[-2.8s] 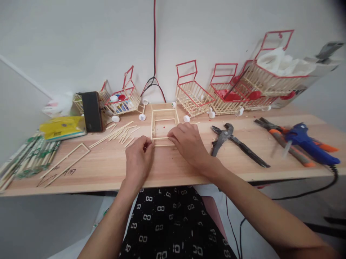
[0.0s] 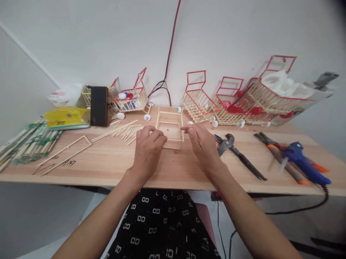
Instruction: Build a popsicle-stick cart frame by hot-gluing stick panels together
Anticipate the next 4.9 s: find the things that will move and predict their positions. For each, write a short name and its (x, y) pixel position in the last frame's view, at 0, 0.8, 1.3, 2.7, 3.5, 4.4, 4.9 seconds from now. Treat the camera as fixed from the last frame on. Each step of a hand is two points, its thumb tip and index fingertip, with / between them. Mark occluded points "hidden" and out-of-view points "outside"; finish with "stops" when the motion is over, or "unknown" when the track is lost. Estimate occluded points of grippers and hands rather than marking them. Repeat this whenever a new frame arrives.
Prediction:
left hand: (166, 140)/(167, 143) (157, 137)/(160, 131) (154, 145)/(153, 140) (156, 144)/(157, 149) stops
right hand: (191, 129)/(182, 130) (176, 142)/(174, 138) (171, 142)/(170, 137) (168, 142)/(169, 144) stops

